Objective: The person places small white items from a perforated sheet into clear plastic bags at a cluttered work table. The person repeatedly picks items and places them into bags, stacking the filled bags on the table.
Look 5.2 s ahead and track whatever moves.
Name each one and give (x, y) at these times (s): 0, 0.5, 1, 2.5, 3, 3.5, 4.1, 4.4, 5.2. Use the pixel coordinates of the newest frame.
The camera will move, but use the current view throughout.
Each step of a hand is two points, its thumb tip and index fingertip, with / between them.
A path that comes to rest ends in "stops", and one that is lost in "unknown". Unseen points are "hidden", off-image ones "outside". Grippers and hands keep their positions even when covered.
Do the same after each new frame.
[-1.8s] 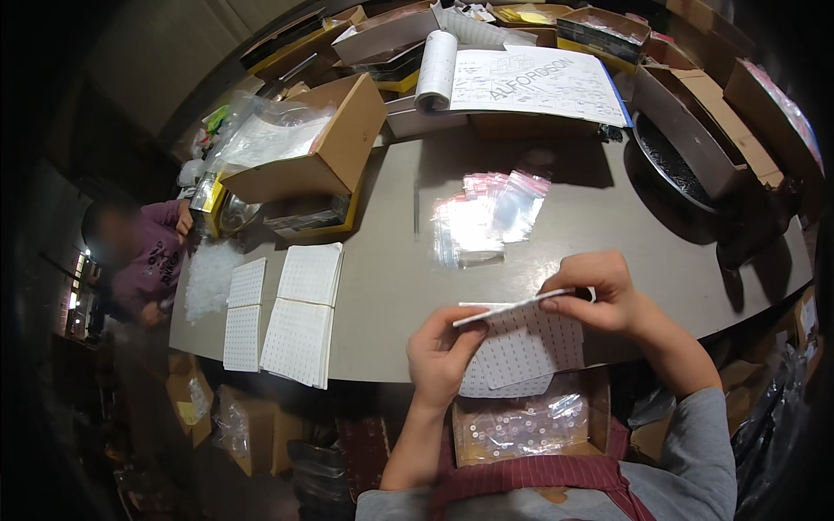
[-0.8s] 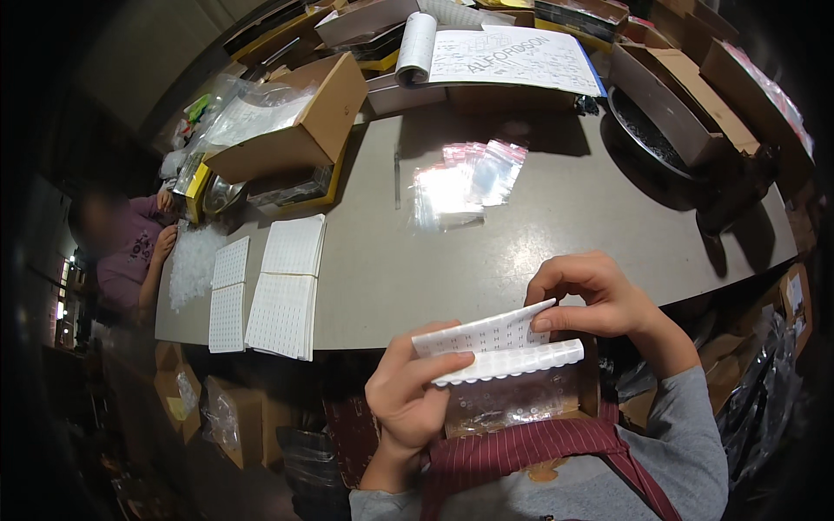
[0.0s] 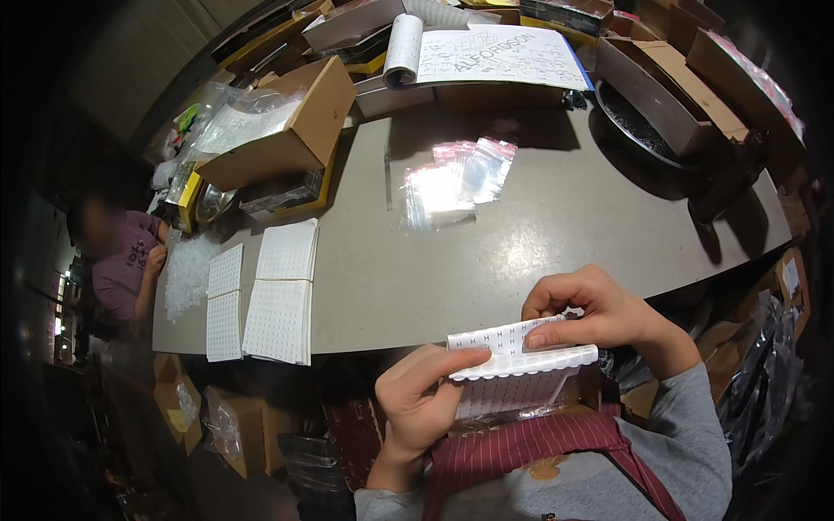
white sticker sheet: (516, 361) (507, 373) (518, 359) (504, 327) (504, 329) (504, 329) (486, 320) (476, 324) (490, 330)
clear zip bag with red strip: hidden hidden hidden hidden hidden (551, 191) (571, 221) (587, 229) (570, 224)
left hand: (450, 383)/(474, 356) (448, 372)/(472, 347) (467, 372)/(492, 353) (469, 312)/(477, 298) (467, 323)/(476, 307) (468, 311)/(474, 298) (429, 314)/(432, 289) (419, 314)/(418, 291) (444, 317)/(447, 300)
right hand: (534, 345)/(533, 331) (529, 350)/(531, 340) (530, 348)/(529, 336) (501, 164)/(489, 139) (501, 223)/(489, 163) (549, 276)/(534, 207) (571, 278)/(567, 226) (580, 289)/(578, 235) (513, 139)/(503, 129)

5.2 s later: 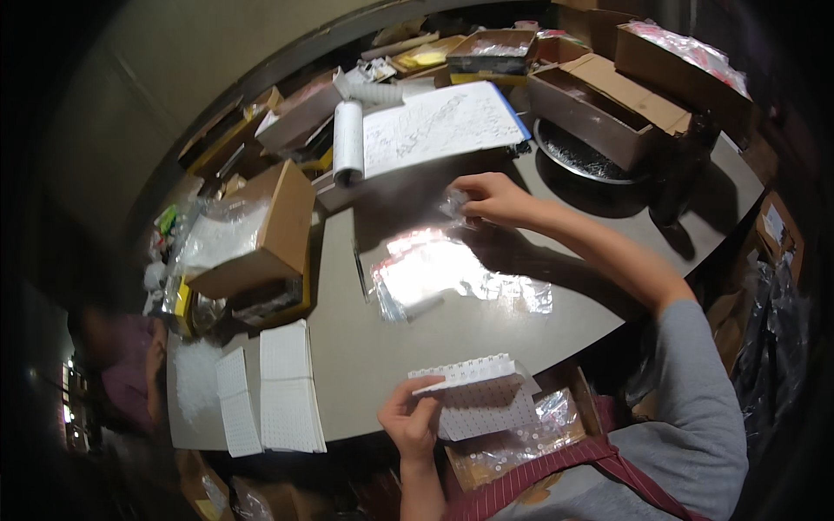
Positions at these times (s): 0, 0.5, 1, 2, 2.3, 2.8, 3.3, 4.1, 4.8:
white sticker sheet: (478, 395) (487, 410) (501, 425) (512, 407) (507, 412) (520, 419) (501, 428) (517, 416) (517, 387)
small zip bag of metal hardware: (455, 203) (493, 342) (493, 342) (493, 342) (493, 342) (497, 347) (503, 347) hidden hidden
clear zip bag with red strip: (537, 297) (537, 297) (537, 297) (537, 297) (537, 297) (537, 297) (537, 297) (537, 297) (530, 274)
left hand: (434, 392)/(434, 377) (446, 408)/(445, 395) (472, 409)/(469, 400) (489, 415)/(489, 407) (489, 416)/(488, 407) (491, 419)/(491, 410) (466, 431)/(468, 420) (492, 414)/(494, 400) (486, 370)/(487, 363)
right hand: (464, 208)/(453, 199) (555, 350)/(515, 324) (523, 390)/(511, 378) (526, 334)/(524, 317) (528, 392)/(516, 377) (518, 346)/(517, 334) (506, 338)/(505, 314) (548, 391)/(532, 376) (535, 288)/(537, 275)

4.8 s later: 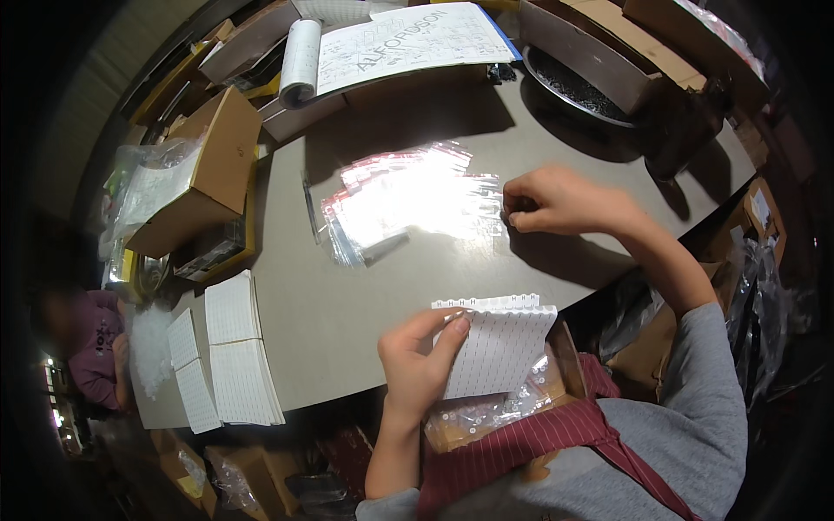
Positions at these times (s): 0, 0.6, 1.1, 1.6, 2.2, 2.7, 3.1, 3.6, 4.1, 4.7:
white sticker sheet: (496, 344) (494, 337) (495, 336) (489, 350) (492, 342) (487, 359) (488, 365) (491, 354) (497, 349) (496, 348)
clear zip bag with red strip: (513, 212) (511, 218) (510, 223) (536, 234) (533, 240) hidden hidden hidden hidden hidden
clear zip bag with red strip: hidden hidden (478, 229) (478, 229) (478, 229) (478, 229) (478, 229) (478, 229) (469, 234) (484, 271)
left hand: (461, 324)/(461, 315) (458, 328)/(460, 316) (458, 330)/(461, 317) (459, 318)/(456, 311) (452, 324)/(451, 316) (435, 344)/(441, 329) (436, 355)/(442, 340) (465, 346)/(466, 335) stops
right hand: (517, 228)/(519, 214) (475, 203)/(472, 192) (499, 229)/(511, 203) (529, 316)/(513, 298) (547, 244)/(551, 226) (509, 229)/(506, 215) (534, 266)/(557, 238) (514, 321)/(486, 301) (490, 252)/(487, 238) (468, 224)/(457, 198)

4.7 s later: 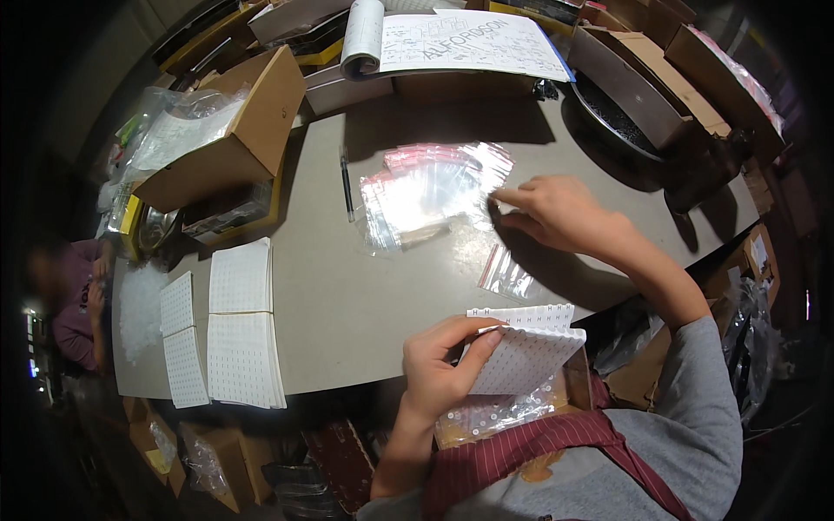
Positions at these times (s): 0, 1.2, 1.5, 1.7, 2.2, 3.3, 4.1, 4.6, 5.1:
white sticker sheet: (523, 348) (518, 345) (517, 343) (518, 343) (526, 385) (491, 391) (531, 339) (523, 344) (526, 335)
clear zip bag with red strip: (487, 189) (554, 210) (554, 210) (554, 210) (549, 214) hidden hidden hidden hidden
left hand: (491, 340)/(493, 328) (481, 320)/(478, 312) (482, 317)/(478, 312) (481, 317)/(477, 312) (479, 363)/(492, 356) (430, 374)/(444, 360) (502, 314)/(502, 307) (495, 303)/(494, 296) (491, 303)/(494, 298)
right hand: (503, 226)/(494, 200) (557, 316)/(551, 295) (568, 322)/(558, 305) (575, 309)/(567, 294) (559, 222)/(567, 202) (560, 338)/(530, 310) (559, 282)/(541, 223) (540, 309)/(530, 287) (555, 234)/(554, 224)

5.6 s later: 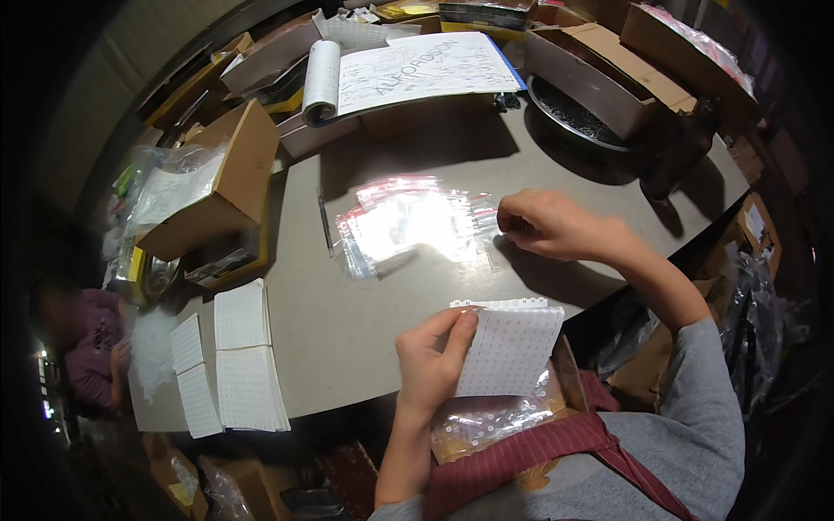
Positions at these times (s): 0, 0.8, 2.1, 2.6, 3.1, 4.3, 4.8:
white sticker sheet: (506, 345) (509, 352) (501, 376) (493, 369) (492, 374) (469, 378) (459, 371)
clear zip bag with red strip: (535, 238) (555, 242) (555, 242) (555, 242) (559, 224) hidden hidden
clear zip bag with red strip: hidden (490, 245) (513, 271) (504, 277) (515, 269) hidden hidden
left hand: (470, 318)/(473, 312) (476, 325)/(479, 318) (465, 361)/(471, 353) (448, 351)/(451, 346) (449, 357)/(455, 349) (419, 378)/(428, 365) (408, 353)/(418, 349)
right hand: (519, 238)/(514, 224) (500, 233)/(501, 219) (535, 344)/(531, 331) (503, 267)/(506, 252) (560, 237)/(557, 226) (528, 337)/(509, 320) (498, 283)/(480, 273)

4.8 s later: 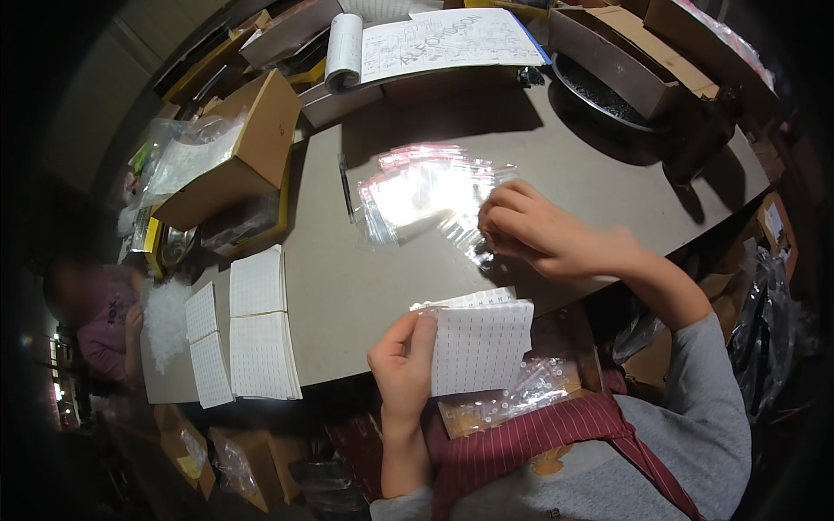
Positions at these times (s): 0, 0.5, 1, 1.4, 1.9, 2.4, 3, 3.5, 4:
white sticker sheet: (477, 341) (482, 350) (477, 347) (475, 353) (484, 353) (471, 354) (517, 347) (532, 342) (525, 334)
left hand: (427, 321)/(437, 317) (436, 324)/(443, 317) (436, 322)/(444, 317) (438, 322)/(442, 318) (437, 324)/(450, 321) (417, 330)/(434, 324) (478, 330)/(484, 316) (490, 319)/(502, 309) (481, 316)/(496, 307)
right hand: (520, 254)/(503, 243) (490, 226)/(486, 217) (471, 231)/(461, 204) (475, 318)/(451, 297) (496, 239)/(496, 225) (523, 281)/(502, 248) (514, 308)/(495, 292) (505, 299)/(506, 283) (534, 246)/(522, 230)

